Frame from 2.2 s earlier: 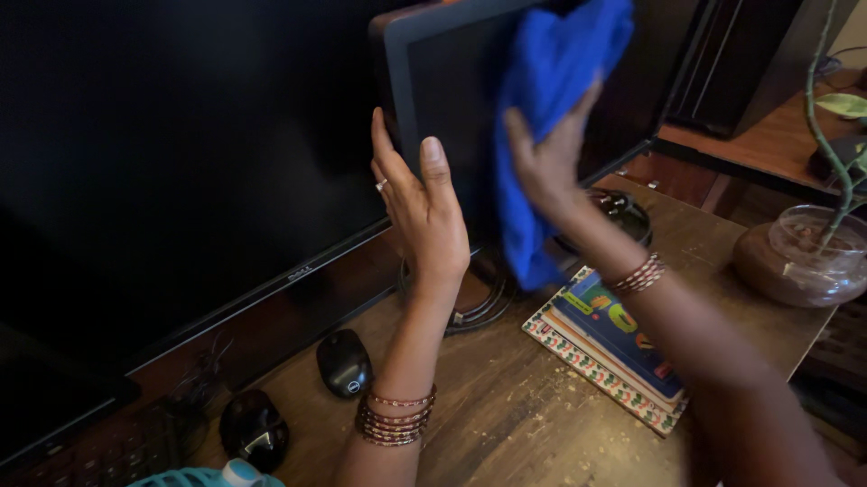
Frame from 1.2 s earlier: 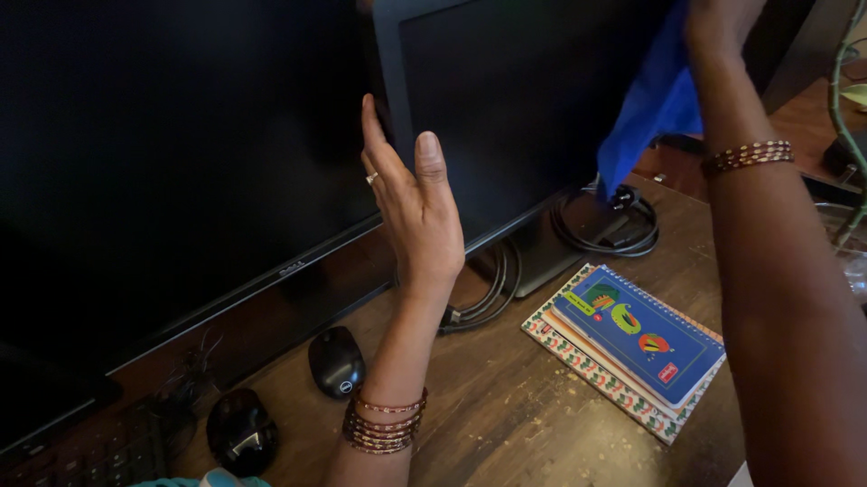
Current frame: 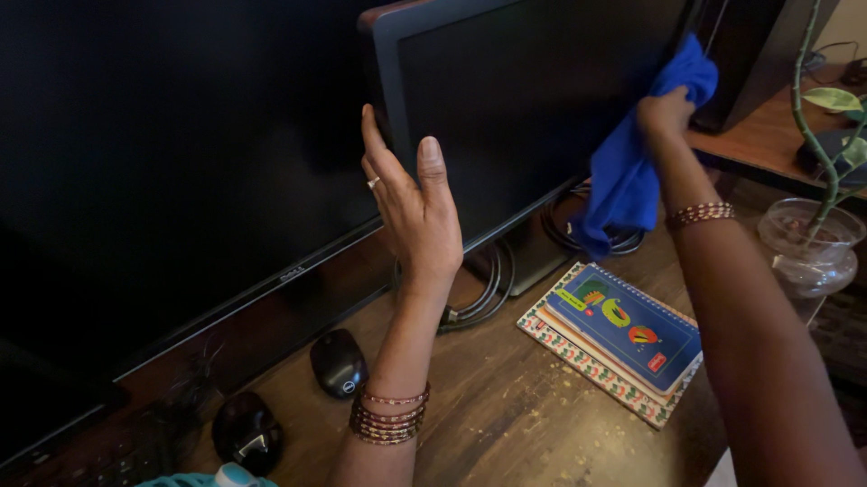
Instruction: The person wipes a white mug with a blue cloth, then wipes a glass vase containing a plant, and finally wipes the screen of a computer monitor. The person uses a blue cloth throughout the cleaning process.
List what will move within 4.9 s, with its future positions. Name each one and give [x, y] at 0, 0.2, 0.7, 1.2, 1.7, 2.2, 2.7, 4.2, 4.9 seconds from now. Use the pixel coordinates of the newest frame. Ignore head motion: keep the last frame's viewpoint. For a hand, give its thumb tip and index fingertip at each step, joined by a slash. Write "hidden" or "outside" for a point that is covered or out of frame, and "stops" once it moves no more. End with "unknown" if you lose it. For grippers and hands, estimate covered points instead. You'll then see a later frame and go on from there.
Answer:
blue cloth: [634, 160] [619, 170] [582, 207] [566, 231] [503, 265] [530, 235] [589, 213] [582, 227] [508, 288]
left hand: [431, 142]/[366, 110] [431, 142]/[367, 111] [397, 133]/[372, 109] [399, 128]/[363, 111] [403, 129]/[372, 107] [408, 129]/[373, 108] [409, 129]/[371, 110] [403, 130]/[372, 108] [393, 127]/[369, 106]
right hand: [654, 99]/[685, 84] [631, 120]/[660, 106] [575, 172]/[606, 160] [546, 215]/[568, 190] [481, 302]/[485, 275] [507, 207]/[525, 217] [594, 152]/[613, 164] [561, 198]/[577, 177] [474, 311]/[459, 282]

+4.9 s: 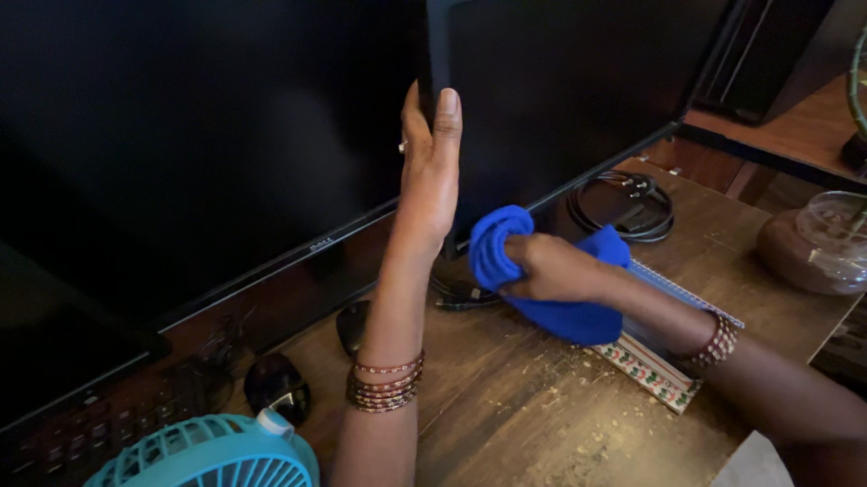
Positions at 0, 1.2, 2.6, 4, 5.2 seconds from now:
blue cloth: [542, 271] [457, 297] [573, 261] [536, 251] [528, 194]
left hand: [446, 99]/[415, 82] [359, 83]/[341, 73] [475, 112]/[413, 94] stops
right hand: [506, 293]/[492, 264] [470, 288]/[457, 277] [595, 190]/[609, 183] [534, 208]/[537, 171] [521, 236]/[501, 189]

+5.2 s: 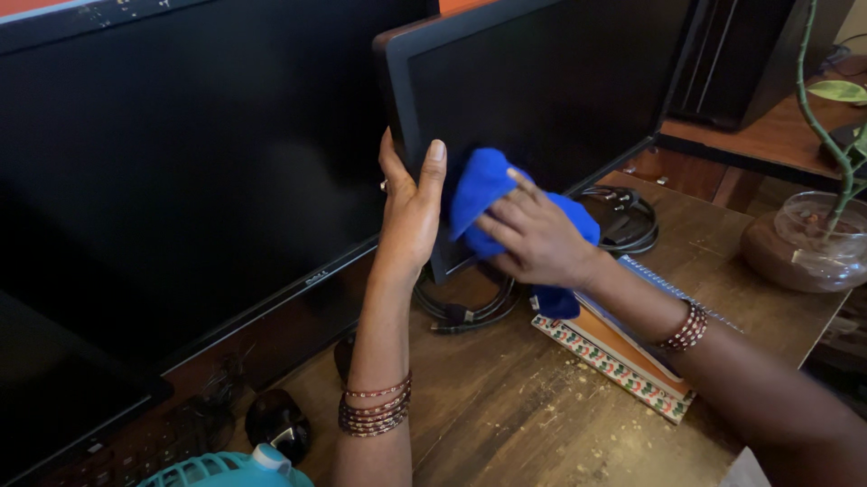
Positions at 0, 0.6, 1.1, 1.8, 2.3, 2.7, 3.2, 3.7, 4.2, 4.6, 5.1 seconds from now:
blue cloth: [504, 210] [590, 209] [568, 226] [511, 279] [458, 354] [513, 300] [516, 310] [521, 260] [541, 216] [538, 166] [509, 89]
left hand: [437, 144]/[390, 128] [440, 143]/[387, 129] [441, 145]/[385, 131] [447, 144]/[386, 131] [443, 141]/[382, 123] [492, 169]/[405, 98] [475, 211]/[450, 183] [415, 153]/[312, 82] [526, 178]/[487, 103] [446, 150]/[357, 95] [436, 146]/[384, 121]
right hand: [502, 250]/[477, 207] [615, 156]/[653, 122] [596, 153]/[593, 153] [536, 191]/[539, 192] [462, 284]/[445, 265] [517, 231]/[487, 224] [514, 281]/[482, 222] [554, 195]/[520, 180] [558, 227]/[557, 143] [542, 175]/[581, 84] [532, 61]/outside

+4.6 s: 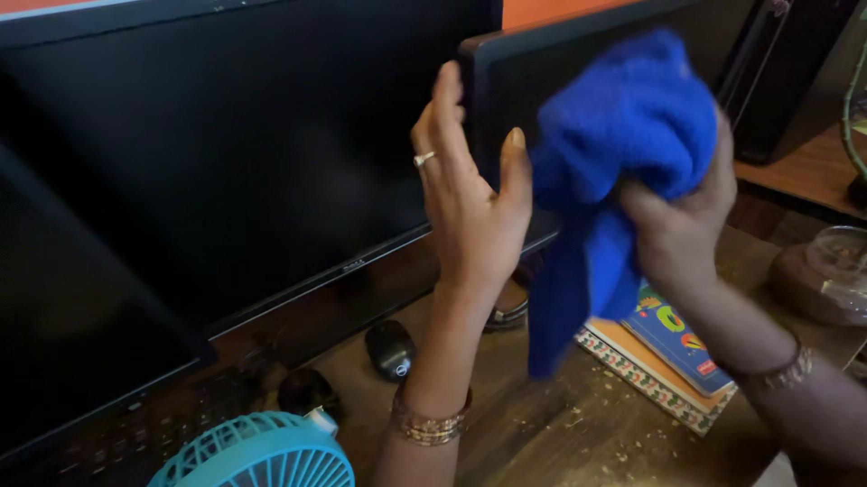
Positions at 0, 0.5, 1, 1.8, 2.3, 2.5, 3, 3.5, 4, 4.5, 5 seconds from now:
blue cloth: [612, 169] [582, 94] [681, 124] [688, 140] [684, 158] [683, 156] [625, 115] [625, 123] [682, 162] [661, 137] [576, 171]
left hand: [525, 145]/[449, 83] [507, 142]/[454, 113] [482, 154]/[450, 123] [481, 158]/[454, 126] [480, 159]/[454, 127] [479, 159]/[453, 127] [477, 156]/[448, 123] [479, 158]/[454, 125] [478, 161]/[453, 128] [477, 158]/[449, 125] [479, 153]/[451, 122]
right hand: [613, 179]/[672, 93] [607, 70]/outside [744, 26]/[740, 10] [710, 119]/[738, 89] [689, 146]/[718, 113] [685, 139]/[724, 101] [576, 125]/[637, 60] [576, 138]/[613, 95] [693, 115]/[725, 129] [642, 103]/[697, 104] [508, 208]/[520, 165]

